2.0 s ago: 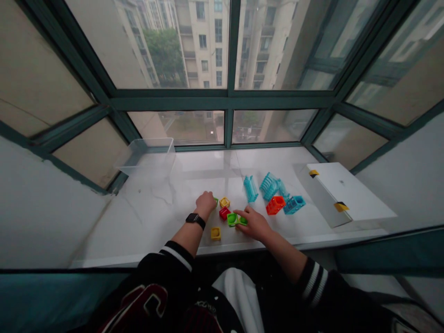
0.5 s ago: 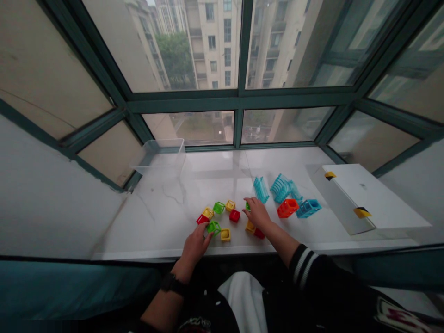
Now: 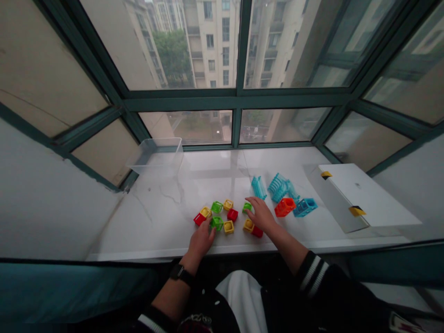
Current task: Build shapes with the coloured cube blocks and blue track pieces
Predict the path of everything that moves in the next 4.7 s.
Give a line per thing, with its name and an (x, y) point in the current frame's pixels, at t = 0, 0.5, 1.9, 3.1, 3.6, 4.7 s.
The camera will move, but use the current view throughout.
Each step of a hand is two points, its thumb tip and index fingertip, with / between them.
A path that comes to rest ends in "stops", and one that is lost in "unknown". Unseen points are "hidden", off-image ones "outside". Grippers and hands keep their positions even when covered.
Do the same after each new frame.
yellow cube block: (228, 227) (228, 227) (228, 227) (228, 227) (248, 219) (232, 218)
orange cube block: (280, 210) (280, 211) (245, 205) (239, 203) stops
orange cube block: (284, 206) (285, 207) (214, 213) (232, 213) hidden (221, 207)
orange cube block: (289, 203) (289, 202) (209, 211) hidden (215, 218) (215, 218)
blue cube block: (299, 211) (299, 211) (299, 211) (297, 210) (264, 213) (213, 196)
blue cube block: (305, 207) (305, 207) (305, 207) (302, 207) (276, 210) hidden
blue cube block: (311, 203) (311, 203) (311, 203) (307, 204) (288, 207) (245, 211)
left hand: (214, 228)/(212, 218) (202, 213)/(203, 212) (212, 215)/(210, 206) (230, 211)/(231, 205) (243, 218)/(241, 203) (212, 198)/(212, 193)
right hand: (248, 209)/(245, 199) (288, 207)/(289, 197) (246, 209)/(245, 202) (301, 208)/(307, 197) (282, 214)/(285, 201) (245, 215)/(244, 204)

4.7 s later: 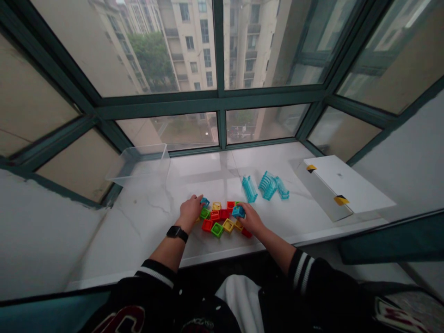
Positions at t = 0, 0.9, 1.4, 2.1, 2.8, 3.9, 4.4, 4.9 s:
green cube block: (217, 229) (217, 229) (217, 229) (217, 229) hidden (164, 250) (159, 249) (159, 249)
green cube block: (239, 204) (239, 204) (224, 208) (224, 211) (205, 219) (186, 217) stops
green cube block: (205, 213) (205, 213) (198, 204) (186, 210) (175, 217) (154, 222) stops
green cube block: (189, 213) (189, 213) (186, 215) (181, 217) (167, 222) (143, 230) (139, 229) (139, 229)
yellow cube block: (228, 225) (228, 225) (213, 227) (212, 230) hidden hidden (171, 241) (171, 241)
yellow cube block: (216, 206) (216, 206) (216, 206) (203, 204) (188, 213) (168, 214) stops
yellow cube block: hidden (195, 215) hidden hidden (175, 228) (153, 234) (149, 233) (149, 233)
yellow cube block: (239, 225) hidden hidden (224, 223) hidden hidden (184, 231) (184, 231)
red cube block: (247, 233) hidden hidden hidden hidden (198, 233) (193, 235) (193, 235)
red cube block: hidden hidden hidden hidden (166, 235) (143, 244) (139, 242) (139, 242)
red cube block: (224, 214) (224, 214) (208, 211) (206, 215) hidden (171, 225) (167, 225) (167, 225)
orange cube block: (231, 205) (231, 205) (219, 206) (218, 209) (199, 215) (177, 215) stops
orange cube block: (215, 216) (215, 216) (205, 209) hidden hidden (162, 224) stops
orange cube block: (207, 225) (200, 221) (200, 225) (199, 230) (178, 236) (158, 241) (154, 240) (154, 240)
blue cube block: (205, 202) (199, 200) (199, 196) (199, 202) (182, 208) (160, 213) stops
blue cube block: hidden (196, 226) (195, 234) (183, 238) (170, 243) (148, 252) (144, 251) (144, 251)
blue cube block: (238, 213) (226, 215) (219, 216) (218, 218) (201, 225) hidden (175, 228) (175, 228)
straight blue track piece: (247, 190) (247, 190) (247, 190) (247, 190) (247, 190) (247, 190) (247, 189) (234, 209)
straight blue track piece: (251, 189) (251, 189) (251, 189) (251, 189) (251, 189) (251, 189) (251, 186) (238, 205)
left hand: (203, 204)/(202, 198) (200, 221)/(195, 213) (203, 205)/(199, 197) (203, 208)/(201, 206) (204, 224)/(201, 214) (200, 232)/(196, 219) (239, 193)/(236, 190) (236, 213)/(237, 209)
right hand: (239, 218)/(236, 206) (225, 221)/(226, 208) (224, 218)/(223, 211) (224, 219)/(222, 214) (207, 225)/(203, 223) (263, 206)/(261, 201) (248, 188)/(252, 185) (234, 220)/(235, 212)

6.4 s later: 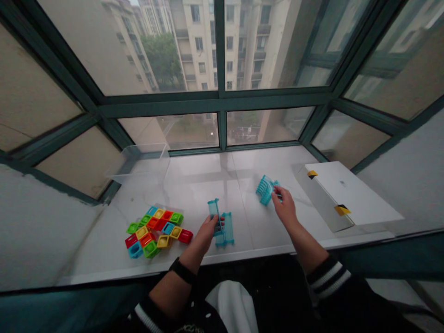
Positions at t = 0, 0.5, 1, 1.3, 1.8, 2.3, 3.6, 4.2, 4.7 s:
straight blue track piece: (215, 216) (256, 183) (215, 206) (215, 213) (218, 215) (218, 215) hidden (204, 213) hidden
bunch of curved blue track pieces: (265, 190) (263, 191) (225, 207) (225, 213) (228, 213) (231, 215) (223, 215) (219, 220) (220, 217)
curved blue track piece: (279, 192) (279, 192) (279, 192) (279, 192) (279, 192) (277, 188) (230, 214) (226, 219) hidden
left hand: (219, 213)/(222, 219) (262, 183)/(266, 186) (220, 208)/(225, 209) (220, 215)/(218, 220) (216, 219)/(214, 223) (216, 221)/(215, 223) unknown
right hand: (271, 193)/(271, 187) (259, 184)/(261, 186) (222, 214)/(222, 210) (227, 218)/(228, 209) (234, 214)/(234, 207) (272, 194)/(280, 188) (233, 220)/(234, 214) (229, 224)/(227, 212) (224, 221)/(227, 206)

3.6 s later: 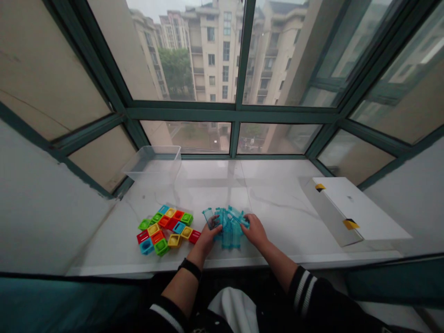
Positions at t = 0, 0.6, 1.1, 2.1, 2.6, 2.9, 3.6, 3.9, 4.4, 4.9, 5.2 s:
straight blue track piece: (236, 237) (236, 237) (236, 237) (236, 237) (236, 237) (236, 237) (227, 241) (222, 244) stops
straight blue track piece: (227, 238) (227, 238) (227, 238) (227, 238) (227, 238) (227, 238) (218, 241) (213, 244) stops
bunch of curved blue track pieces: (232, 219) (230, 223) (229, 220) (223, 219) (225, 220) (225, 220) (219, 220) (213, 221) stops
right hand: (242, 225)/(243, 219) (238, 228)/(237, 217) (234, 224)/(237, 210) (228, 207)/(223, 205) (247, 222)/(246, 212) (247, 230)/(249, 218) (227, 224)/(227, 215) (220, 227)/(220, 216) (238, 230)/(237, 217) (254, 246)/(249, 239) (254, 246)/(248, 239)

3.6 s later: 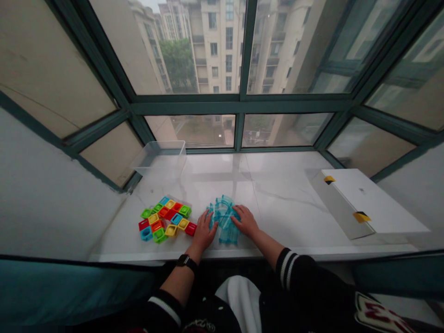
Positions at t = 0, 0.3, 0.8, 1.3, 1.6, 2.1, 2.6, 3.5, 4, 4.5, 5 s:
straight blue track piece: (232, 233) (227, 236) (227, 235) (227, 235) (227, 235) (227, 235) (227, 235) (233, 237) (242, 240) (242, 241) hidden
straight blue track piece: (224, 233) (219, 236) (218, 235) (218, 235) (218, 235) (218, 235) (218, 235) (225, 237) (232, 240) (233, 241) hidden
straight blue track piece: hidden hidden hidden hidden hidden hidden hidden hidden (239, 222) (239, 222) (247, 209)
left hand: (216, 223)/(213, 212) (207, 223)/(207, 214) (205, 229)/(206, 225) (207, 238)/(208, 246) (208, 237)/(209, 246) (207, 236)/(207, 248) (206, 224)/(206, 226) (221, 224)/(217, 215) (221, 227)/(221, 227) (218, 221)/(218, 226) (245, 221)/(242, 223)
right hand: (232, 217)/(232, 207) (226, 219)/(226, 209) (243, 222)/(243, 210) (259, 237)/(254, 231) (259, 238)/(253, 231) (259, 238)/(254, 231) (259, 233)/(255, 226) (238, 227)/(236, 215) (244, 229)/(241, 219) (243, 229)/(240, 218) (249, 227)/(246, 222)

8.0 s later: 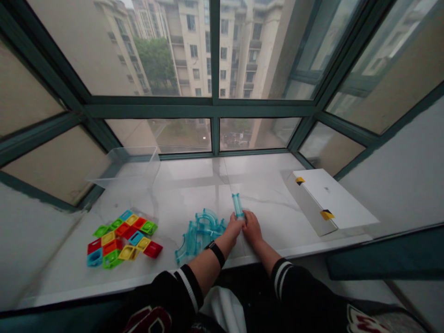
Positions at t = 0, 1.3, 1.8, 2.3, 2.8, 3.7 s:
left hand: (246, 225)/(237, 211) (193, 253)/(191, 253) (195, 254)/(190, 268) (196, 255)/(193, 267) (197, 257)/(197, 263) (235, 275)/(236, 252)
right hand: (246, 223)/(241, 212) (229, 239)/(228, 226) (223, 239)/(219, 224) (223, 235)/(216, 228) (222, 227)/(222, 221) (221, 224)/(223, 226)

